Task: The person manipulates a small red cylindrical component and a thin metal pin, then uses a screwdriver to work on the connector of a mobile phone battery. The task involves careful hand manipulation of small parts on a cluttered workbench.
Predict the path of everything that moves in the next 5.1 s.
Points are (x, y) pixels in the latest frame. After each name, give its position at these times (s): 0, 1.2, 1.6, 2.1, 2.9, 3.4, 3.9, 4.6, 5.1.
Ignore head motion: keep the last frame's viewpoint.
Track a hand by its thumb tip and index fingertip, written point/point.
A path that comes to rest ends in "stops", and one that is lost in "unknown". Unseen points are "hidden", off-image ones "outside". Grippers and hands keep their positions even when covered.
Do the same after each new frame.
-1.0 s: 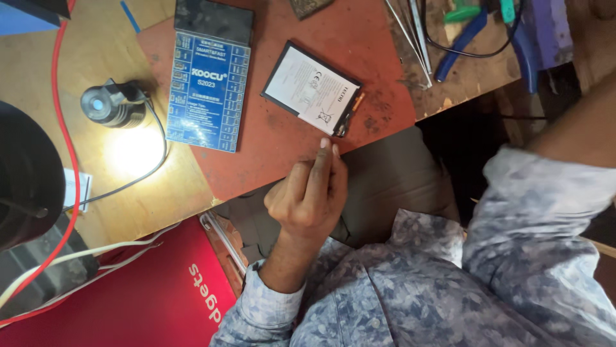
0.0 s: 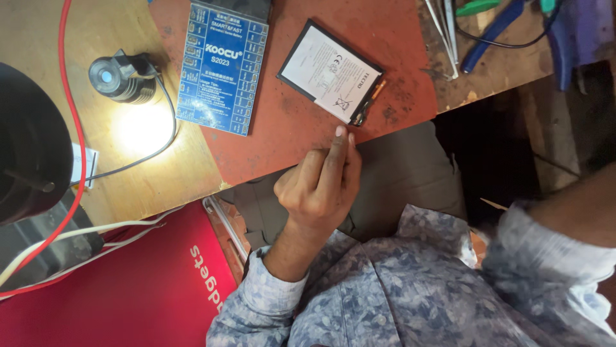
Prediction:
black-handled soldering iron: hidden (610, 109) (606, 107) (605, 104) (487, 154) (465, 157) (472, 170) (472, 172) (479, 166)
right hand: (604, 131)/(574, 140) outside/(585, 150) outside/(595, 135) (611, 143)/(591, 137) (429, 131)/(437, 113) (400, 137)/(404, 118) (399, 139)/(402, 125) (396, 139)/(401, 124) (407, 137)/(413, 122)

